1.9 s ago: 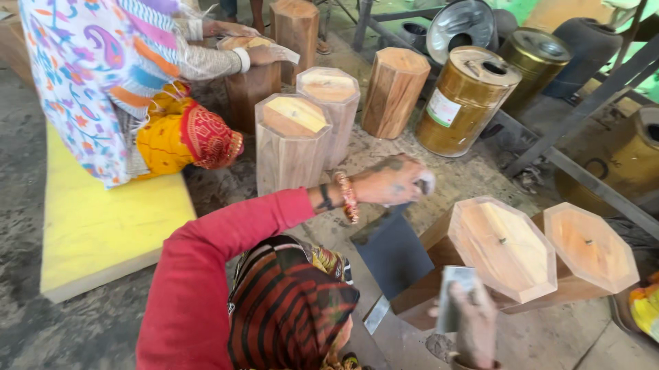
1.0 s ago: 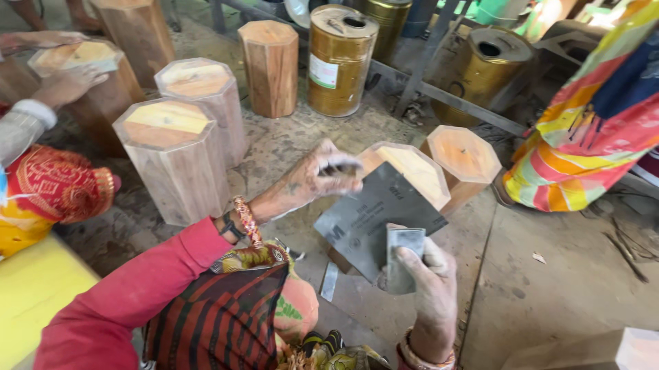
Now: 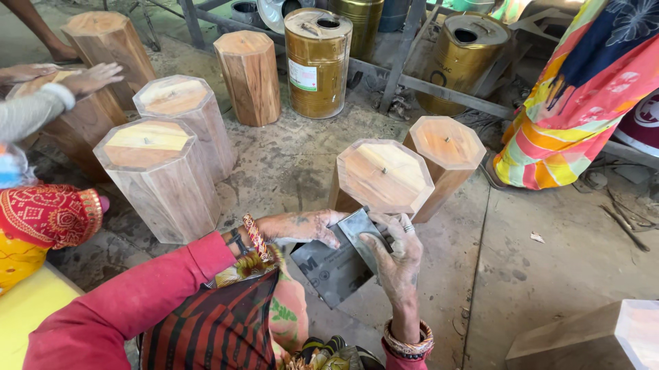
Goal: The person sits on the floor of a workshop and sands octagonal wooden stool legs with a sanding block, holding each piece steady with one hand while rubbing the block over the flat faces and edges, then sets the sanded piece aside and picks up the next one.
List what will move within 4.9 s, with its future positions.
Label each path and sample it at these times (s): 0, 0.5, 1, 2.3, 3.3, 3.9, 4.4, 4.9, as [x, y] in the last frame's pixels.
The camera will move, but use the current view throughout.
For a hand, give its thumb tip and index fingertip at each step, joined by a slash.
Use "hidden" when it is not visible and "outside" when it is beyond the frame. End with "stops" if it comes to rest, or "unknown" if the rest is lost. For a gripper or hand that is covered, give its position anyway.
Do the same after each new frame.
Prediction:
dark gray sandpaper sheet: [335, 262] [335, 262] [337, 257] [317, 240] [329, 258] [315, 276] [318, 273] [327, 253]
left hand: [339, 247]/[358, 223] [355, 233]/[351, 235] [352, 221]/[353, 213] [332, 216]/[306, 223] [342, 243]/[340, 244] [337, 242]/[343, 239] [330, 238]/[332, 245] [336, 235]/[340, 220]
right hand: [362, 236]/[373, 219] [360, 235]/[375, 219] [366, 243]/[365, 235] [350, 241]/[353, 205] [366, 237]/[367, 235] [360, 246]/[360, 231] [347, 253]/[352, 231] [349, 253]/[366, 214]

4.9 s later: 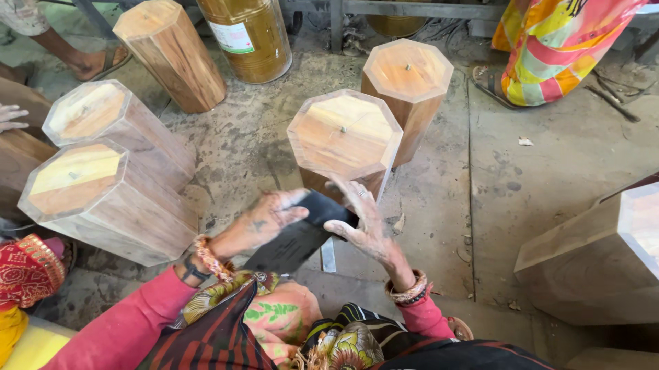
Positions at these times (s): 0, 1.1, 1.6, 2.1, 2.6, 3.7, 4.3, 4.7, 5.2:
dark gray sandpaper sheet: [302, 234] [316, 236] [315, 236] [319, 227] [334, 204] [328, 179] [323, 194] [321, 195] [301, 190]
left hand: [306, 212]/[309, 192] [321, 214]/[317, 214] [308, 221]/[320, 207] [304, 220]/[310, 206] [304, 194]/[324, 185] [327, 202]/[338, 196] [316, 184]/[326, 184] [320, 197]/[317, 195] [288, 178]/[296, 174]
right hand: [324, 228]/[329, 182] [342, 206]/[342, 194] [335, 217]/[329, 199] [320, 226]/[323, 187] [352, 194]/[351, 185] [318, 205]/[337, 177] [329, 202]/[327, 187] [326, 198]/[320, 192] [314, 234]/[316, 187]

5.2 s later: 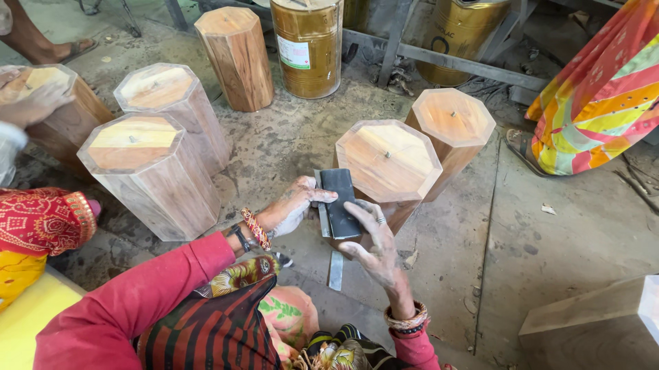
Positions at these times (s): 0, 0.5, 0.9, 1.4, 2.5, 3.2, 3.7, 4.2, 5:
dark gray sandpaper sheet: [337, 203] [338, 205] [351, 213] [348, 214] [354, 217] [344, 222] [339, 228] [361, 235] [346, 251]
left hand: [327, 190]/[334, 188] [338, 199]/[341, 195] [349, 212]/[354, 210] [347, 212]/[336, 211] [346, 217]/[351, 213] [340, 192]/[342, 198] [344, 196]/[337, 197] [361, 226]/[346, 219] [354, 251]/[340, 240]
right hand: [340, 247]/[351, 204] [341, 244]/[354, 196] [356, 221]/[358, 198] [356, 222]/[359, 198] [351, 227]/[360, 209] [332, 237]/[347, 209] [335, 229]/[337, 210] [361, 221]/[361, 214] [359, 229]/[363, 235]

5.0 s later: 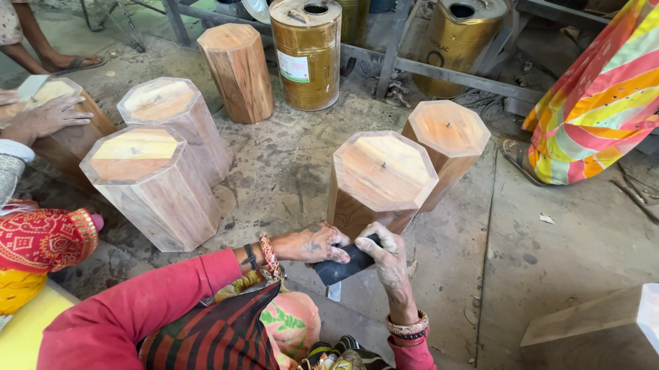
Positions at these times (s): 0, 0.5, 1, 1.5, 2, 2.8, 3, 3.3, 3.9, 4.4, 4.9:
dark gray sandpaper sheet: [345, 262] [346, 252] [319, 272] [439, 196] [423, 189] [400, 218] [433, 170] [404, 212] [426, 168] [413, 193] [403, 219]
left hand: [352, 262]/[339, 251] [339, 250]/[340, 241] [318, 248]/[324, 267] [370, 173]/[366, 152] [378, 181]/[380, 142] [381, 183]/[383, 146] [385, 182]/[386, 145] [382, 183]/[384, 147] [384, 182]/[385, 147] [376, 169]/[385, 147] [374, 158]/[381, 136]
right hand: [358, 240]/[362, 246] [360, 234]/[368, 226] [343, 285]/[336, 246] [451, 221]/[439, 185] [432, 207]/[415, 180] [416, 236]/[390, 210] [448, 186]/[425, 158] [430, 225]/[391, 204] [443, 184]/[420, 154] [435, 202]/[404, 177] [431, 232]/[397, 208]

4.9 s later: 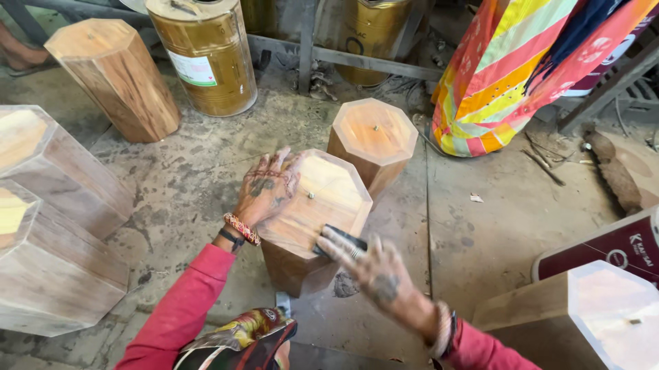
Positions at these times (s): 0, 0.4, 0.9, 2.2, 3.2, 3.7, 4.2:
dark gray sandpaper sheet: [340, 244] [322, 236] [338, 206] [371, 242] [227, 219] [275, 215] [302, 219]
octagonal wooden stool leg: [310, 222] [311, 222] [310, 221] [307, 222] [249, 238] [241, 249] [233, 250]
left hand: [299, 176]/[302, 150] [280, 164]/[283, 148] [277, 165]/[283, 149] [317, 212]/[319, 153] [195, 214]/[197, 174] [191, 234]/[197, 191] [174, 235]/[183, 197]
right hand: [371, 250]/[332, 234] [357, 226]/[308, 218] [355, 224]/[321, 200] [368, 251]/[385, 228] [248, 237]/[253, 204] [277, 221]/[269, 199] [292, 215]/[289, 194]

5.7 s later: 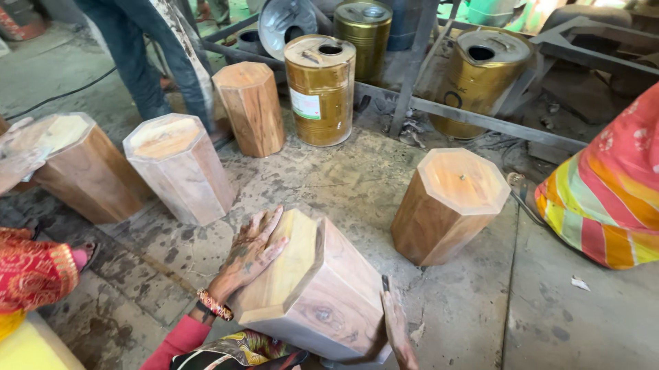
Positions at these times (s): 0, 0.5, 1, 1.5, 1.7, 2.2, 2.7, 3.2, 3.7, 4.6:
dark gray sandpaper sheet: [386, 287] [385, 274] [328, 247] [277, 243] [342, 274] [283, 249] [338, 265] [389, 297] [394, 308] [406, 287]
octagonal wooden stool leg: [314, 291] [317, 289] [307, 293] [306, 296] [298, 297] [303, 297] [301, 293] [295, 291] [297, 302] [297, 278]
left hand: [287, 243]/[278, 206] [289, 242]/[285, 207] [271, 248]/[270, 214] [254, 245]/[257, 216] [248, 246]/[251, 217] [256, 248]/[256, 219] [258, 249]/[260, 217] [249, 248]/[257, 217] [247, 255]/[252, 222] [243, 256]/[240, 216]
right hand: [384, 284]/[388, 267] [377, 276]/[381, 257] [331, 273]/[338, 243] [288, 278]/[295, 243] [348, 291]/[352, 265] [283, 286]/[297, 251] [335, 282]/[340, 251] [381, 295]/[393, 271] [390, 295]/[392, 280] [401, 293]/[409, 280]

